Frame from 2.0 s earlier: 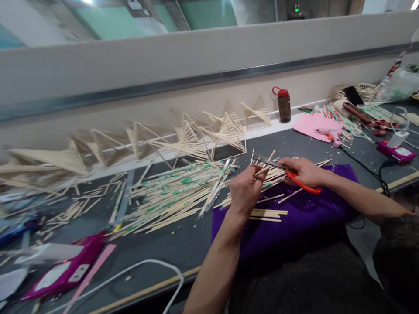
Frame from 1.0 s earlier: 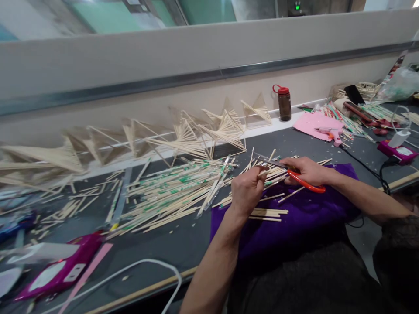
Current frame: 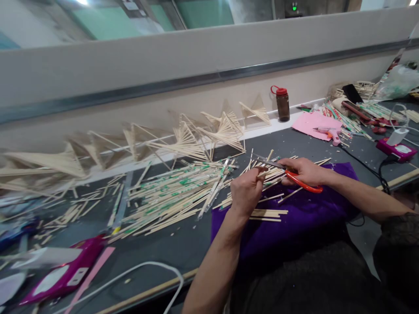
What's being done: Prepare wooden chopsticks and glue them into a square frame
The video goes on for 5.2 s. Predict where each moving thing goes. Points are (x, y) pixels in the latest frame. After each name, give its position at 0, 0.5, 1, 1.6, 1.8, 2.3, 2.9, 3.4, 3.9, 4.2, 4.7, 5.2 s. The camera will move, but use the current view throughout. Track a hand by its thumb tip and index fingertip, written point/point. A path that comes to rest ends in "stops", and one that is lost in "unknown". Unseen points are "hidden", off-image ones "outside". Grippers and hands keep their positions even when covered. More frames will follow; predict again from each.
left hand: (261, 173)/(266, 171) (263, 171)/(262, 171) (262, 175)/(265, 180) (263, 173)/(265, 172) stops

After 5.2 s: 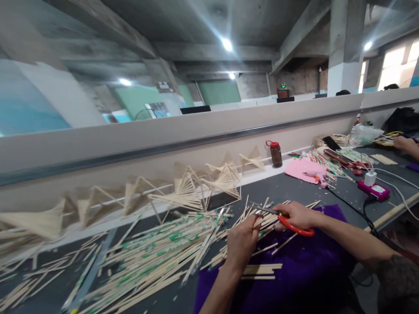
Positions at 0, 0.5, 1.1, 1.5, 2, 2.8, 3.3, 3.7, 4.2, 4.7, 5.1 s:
scissors with red and yellow handles: (279, 215) (278, 215) (264, 209) (264, 210) (269, 212) stops
small bunch of wooden chopsticks: (257, 220) (255, 218) (243, 214) (244, 215) (246, 216) stops
left hand: (256, 222)/(260, 219) (255, 220)/(259, 218) (243, 214)/(246, 216) (243, 216)/(246, 214) (247, 218)/(249, 215) (249, 216)/(248, 215) (249, 218)/(251, 215) stops
right hand: (277, 231)/(271, 218) (274, 233)/(269, 215) (261, 226)/(257, 209) (263, 227)/(260, 204) (267, 224)/(271, 213) (268, 223)/(270, 210) (267, 224)/(272, 211) (267, 224)/(270, 211) (272, 218)/(274, 215) (266, 225)/(273, 215) (267, 226)/(271, 214)

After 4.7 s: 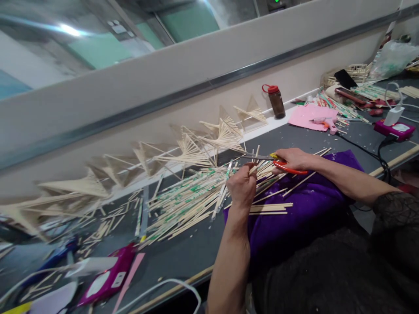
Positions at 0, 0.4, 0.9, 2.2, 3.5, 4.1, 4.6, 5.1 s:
scissors with red and yellow handles: (274, 160) (272, 159) (274, 161) (272, 157) (298, 115) (287, 119) (297, 106) (301, 101)
small bunch of wooden chopsticks: (253, 167) (252, 166) (253, 167) (214, 167) hidden (264, 156) (270, 127) (282, 126)
left hand: (253, 167)/(255, 165) (252, 168)/(256, 164) (253, 170)/(257, 169) (217, 153)/(222, 153) unknown
right hand: (271, 173)/(277, 164) (272, 173)/(276, 163) (271, 173)/(277, 167) (271, 169)/(277, 165) (288, 122)/(290, 130) (282, 140)/(282, 136) (287, 122)/(291, 125) (290, 116)/(293, 120)

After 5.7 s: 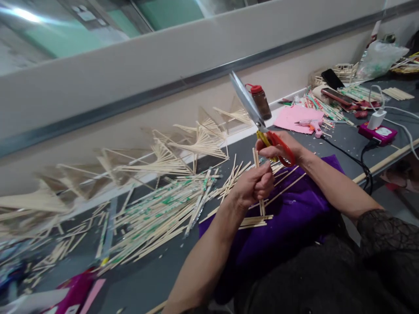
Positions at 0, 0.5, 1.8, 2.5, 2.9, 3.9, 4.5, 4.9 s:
scissors with red and yellow handles: (262, 127) (254, 139) (251, 155) (254, 145) (264, 127) (266, 157) (256, 184) (256, 185)
small bunch of wooden chopsticks: (259, 181) (260, 190) (238, 177) (219, 158) (238, 132) (233, 161) stops
left hand: (271, 161)/(262, 183) (275, 172)/(266, 191) (242, 166)/(251, 173) (203, 138)/(209, 142) (235, 117)/(239, 121) (217, 149)/(222, 148) (219, 150)/(224, 147) (221, 148)/(227, 147)
right hand: (260, 154)/(260, 150) (259, 167)/(257, 156) (258, 167)/(264, 163) (254, 154)/(265, 154) (258, 138)/(267, 144) (272, 165)/(278, 159) (266, 177)/(268, 172) (244, 186)/(250, 188)

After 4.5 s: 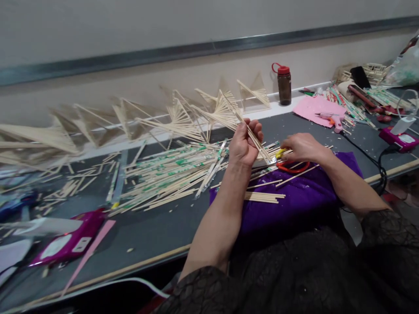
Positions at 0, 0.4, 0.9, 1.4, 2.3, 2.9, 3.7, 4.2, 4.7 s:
scissors with red and yellow handles: (277, 160) (284, 157) (284, 157) (284, 157) (284, 157) (274, 164) (280, 151) (286, 124) (278, 134)
small bunch of wooden chopsticks: (254, 138) (254, 137) (256, 135) (255, 138) (253, 151) (255, 150) (247, 148) (234, 154) (241, 151)
left hand: (242, 121)/(248, 120) (245, 119)/(251, 120) (251, 117)/(257, 117) (256, 119)/(260, 122) (246, 123)/(247, 125) (251, 120)/(252, 125) (246, 116)/(245, 122) (242, 132)/(246, 139) (252, 138)/(253, 147)
right hand: (282, 158)/(283, 155) (262, 160)/(266, 164) (262, 162)/(266, 165) (259, 166)/(264, 170) (266, 170)/(264, 157) (273, 162)/(274, 157) (288, 147)/(288, 149) (289, 139)/(291, 132) (285, 153)/(278, 136)

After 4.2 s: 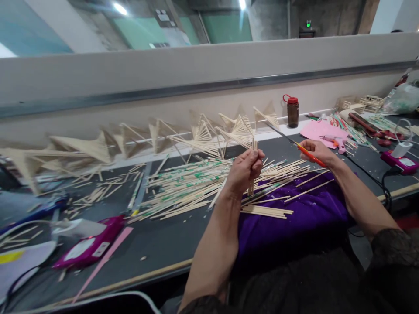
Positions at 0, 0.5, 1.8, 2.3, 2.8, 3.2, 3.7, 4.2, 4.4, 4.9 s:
scissors with red and yellow handles: (297, 145) (290, 153) (292, 160) stops
small bunch of wooden chopsticks: (253, 169) (257, 167) (264, 169) (262, 170) (261, 172) (265, 172) stops
left hand: (261, 151)/(263, 157) (268, 156)/(267, 164) (275, 161)/(273, 171) (271, 162)/(270, 170) (271, 164)/(271, 171) (278, 166)/(278, 176) stops
right hand: (298, 157)/(299, 151) (294, 170)/(288, 154) (291, 171)/(288, 164) (290, 170)/(290, 168) (289, 172)/(289, 166) (285, 178)/(285, 163) (288, 173)/(287, 167) (287, 174)/(286, 166) (286, 177)/(285, 165) (287, 178)/(288, 169)

